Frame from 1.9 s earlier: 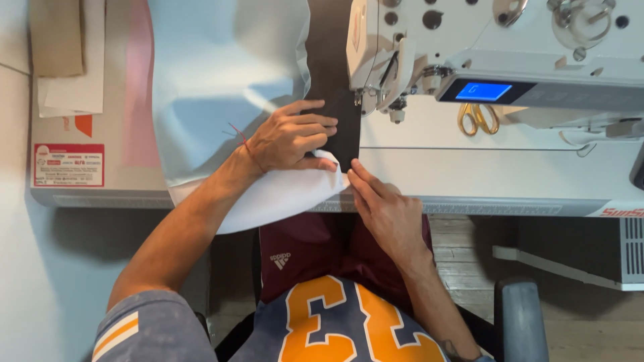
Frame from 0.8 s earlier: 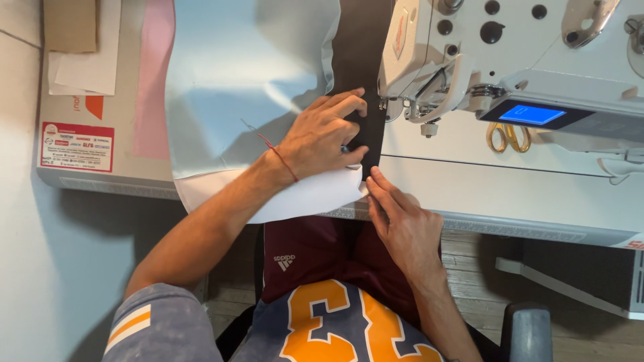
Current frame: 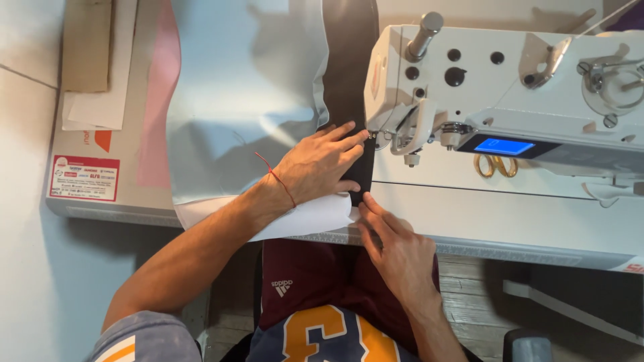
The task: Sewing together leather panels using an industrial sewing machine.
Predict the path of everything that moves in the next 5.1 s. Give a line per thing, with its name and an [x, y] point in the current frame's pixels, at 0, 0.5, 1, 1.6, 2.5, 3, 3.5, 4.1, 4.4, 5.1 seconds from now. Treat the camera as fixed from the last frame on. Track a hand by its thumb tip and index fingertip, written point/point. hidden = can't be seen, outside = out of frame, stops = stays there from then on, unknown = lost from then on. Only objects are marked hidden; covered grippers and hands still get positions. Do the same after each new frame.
left hand: [353, 191]/[354, 148] [357, 188]/[358, 145] [357, 184]/[359, 143] [356, 182]/[360, 141] [354, 172]/[369, 129] [361, 174]/[359, 154] [343, 196]/[349, 184] [349, 209]/[353, 195] stops
right hand: [364, 227]/[364, 212] [364, 225]/[367, 208] [363, 223]/[367, 207] [362, 222]/[367, 202] [360, 216]/[366, 194] [354, 245]/[355, 233] [294, 261]/[304, 218] [259, 248]/[285, 202] stops

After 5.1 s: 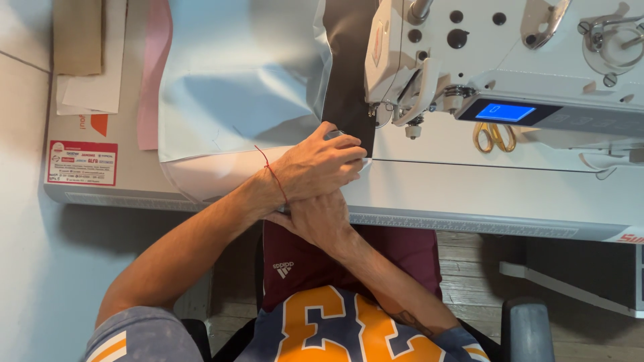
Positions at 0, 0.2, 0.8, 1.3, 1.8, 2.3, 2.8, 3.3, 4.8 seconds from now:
joined blue, white, black and pink leather panels: [250, 68] [250, 64] [249, 51] [252, 45] [250, 40] [254, 36] [253, 34] [253, 33] [253, 27]
left hand: [348, 176]/[355, 162] [352, 172]/[357, 158] [354, 166]/[356, 156] [357, 158]/[361, 144] [359, 151]/[363, 137] [359, 137]/[362, 130] [356, 125]/[369, 122] [354, 130]/[368, 126] [359, 120]/[373, 116]
right hand: [266, 216]/[287, 172] [268, 212]/[287, 170] [272, 197]/[284, 160] [270, 191]/[283, 148] [272, 186]/[287, 147] [268, 179]/[288, 140] [267, 177]/[291, 141] [268, 178]/[290, 137] [271, 169]/[292, 131]

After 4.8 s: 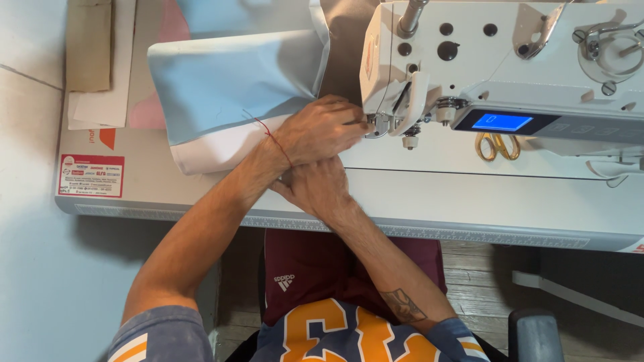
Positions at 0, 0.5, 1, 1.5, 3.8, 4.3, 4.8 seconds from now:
joined blue, white, black and pink leather panels: [247, 46] [246, 47] [243, 46] [244, 45] [242, 49] [240, 51] [240, 58]
left hand: [355, 133]/[369, 129] [361, 141]/[364, 137] [362, 144]/[364, 136] [361, 142]/[362, 135] [354, 135]/[350, 133] [353, 136]/[353, 133] [285, 125]/[260, 107]

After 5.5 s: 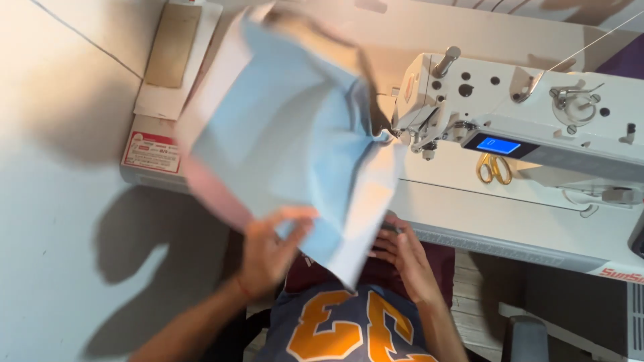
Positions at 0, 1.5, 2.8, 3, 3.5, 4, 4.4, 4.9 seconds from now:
joined blue, white, black and pink leather panels: [287, 141] [283, 195] [280, 201] [282, 199] [279, 186] [275, 188] [278, 190] [282, 188]
left hand: [308, 227]/[313, 213] [360, 156]/[360, 158] [339, 139]/[344, 134] [331, 116]/[332, 115] [339, 165]/[358, 158] [362, 160]/[373, 147] [373, 156]/[380, 144] [388, 150]/[384, 144]
right hand: [399, 237]/[382, 221] [366, 267]/[361, 267] [349, 264]/[344, 265] [360, 264]/[353, 265] [377, 203]/[386, 188] [375, 175]/[384, 157] [380, 176]/[383, 151] [375, 179]/[383, 156]

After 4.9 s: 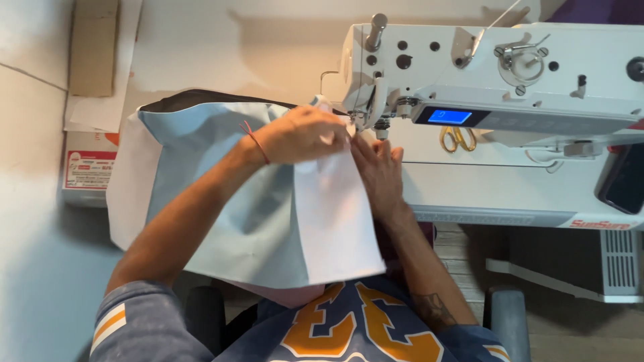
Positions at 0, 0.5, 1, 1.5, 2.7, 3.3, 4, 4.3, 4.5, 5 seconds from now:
joined blue, white, black and pink leather panels: [243, 196] [241, 194] [229, 192] [229, 197] [232, 204] [233, 197] [229, 192] stops
left hand: [348, 143]/[344, 136] [340, 167]/[340, 163] [338, 169]/[332, 160] [331, 183]/[329, 170] [339, 186]/[342, 141] [339, 193]/[349, 141] [336, 192]/[343, 139] stops
right hand: [344, 171]/[349, 146] [352, 163]/[358, 125] [338, 174]/[363, 124] [341, 229]/[345, 229] [332, 241]/[329, 239] [330, 236]/[324, 238] [332, 243]/[327, 243] [331, 246]/[327, 249] stops

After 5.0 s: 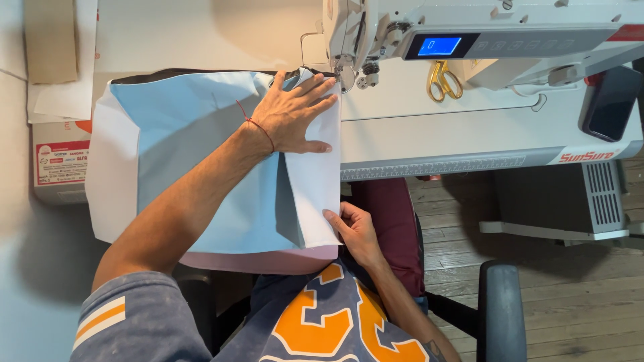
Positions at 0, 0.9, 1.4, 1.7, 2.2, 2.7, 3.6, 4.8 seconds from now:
joined blue, white, black and pink leather panels: [215, 163] [217, 165] [219, 169] [214, 165] [218, 159] [219, 153] [220, 139] [214, 111]
left hand: [327, 153]/[330, 96] [326, 150]/[328, 93] [328, 148]/[328, 92] [326, 147]/[325, 91] [329, 142]/[329, 87] [330, 136]/[328, 78] [329, 124]/[328, 68] [327, 95]/[333, 41]
right hand: [328, 213]/[325, 218] [329, 211]/[325, 215] [333, 208]/[330, 214] [333, 216]/[328, 220] [332, 214]/[330, 219] [333, 208]/[331, 214] [332, 198]/[330, 203] [331, 185]/[326, 197]

